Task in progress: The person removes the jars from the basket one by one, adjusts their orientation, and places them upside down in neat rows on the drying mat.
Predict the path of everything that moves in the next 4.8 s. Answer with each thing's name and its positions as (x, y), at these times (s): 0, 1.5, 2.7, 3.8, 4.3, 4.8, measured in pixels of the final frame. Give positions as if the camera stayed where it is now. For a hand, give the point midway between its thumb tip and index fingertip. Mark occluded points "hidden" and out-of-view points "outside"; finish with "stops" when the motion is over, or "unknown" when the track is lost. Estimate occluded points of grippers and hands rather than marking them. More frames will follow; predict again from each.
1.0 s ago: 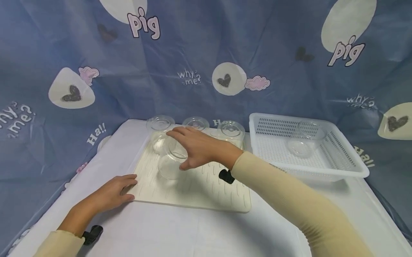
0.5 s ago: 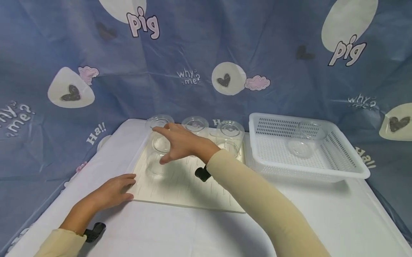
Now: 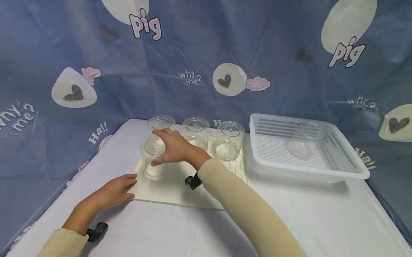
right hand: (148, 147) (143, 151) (146, 156) (264, 131) (292, 117) (309, 115)

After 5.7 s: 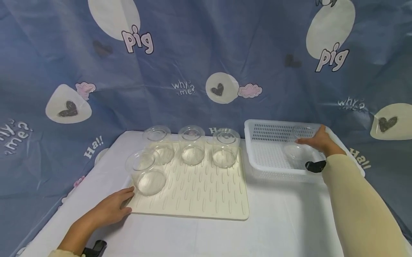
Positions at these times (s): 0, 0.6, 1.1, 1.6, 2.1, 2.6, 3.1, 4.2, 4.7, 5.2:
clear plastic jar: (302, 143) (301, 142) (303, 136) (303, 133) (306, 129) (306, 123) (294, 124) (230, 171) stops
left hand: (129, 201) (129, 201) (129, 201) (129, 201) (129, 202) (129, 202) (129, 201) (129, 201) (124, 193) (134, 152)
right hand: (303, 132) (304, 136) (306, 127) (307, 124) (310, 121) (307, 115) (293, 118) (215, 169) stops

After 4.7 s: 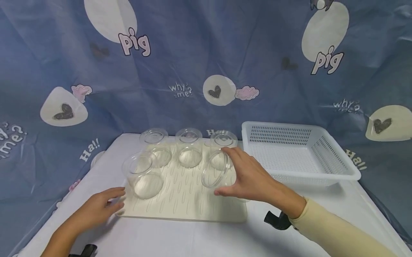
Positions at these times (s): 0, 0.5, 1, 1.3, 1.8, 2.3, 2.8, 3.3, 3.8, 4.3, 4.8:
clear plastic jar: (228, 171) (226, 171) (221, 177) (219, 182) (218, 184) (216, 187) (208, 188) (208, 182) (208, 182) (221, 178) (242, 172)
left hand: (121, 197) (130, 154) (194, 178) (202, 179) (203, 181) (200, 182) (186, 183) (183, 174) (183, 174) (165, 187) (120, 191)
right hand: (214, 170) (212, 169) (207, 175) (203, 181) (201, 183) (205, 188) (217, 191) (222, 181) (223, 182) (234, 177) (253, 174)

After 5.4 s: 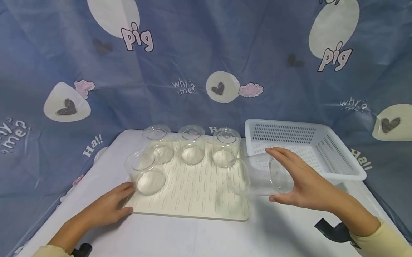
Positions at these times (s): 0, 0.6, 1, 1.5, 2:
clear plastic jar: (259, 174) (259, 171) (244, 172) (226, 176) (222, 174)
right hand: (263, 173) (262, 168) (241, 166) (220, 169) (214, 168)

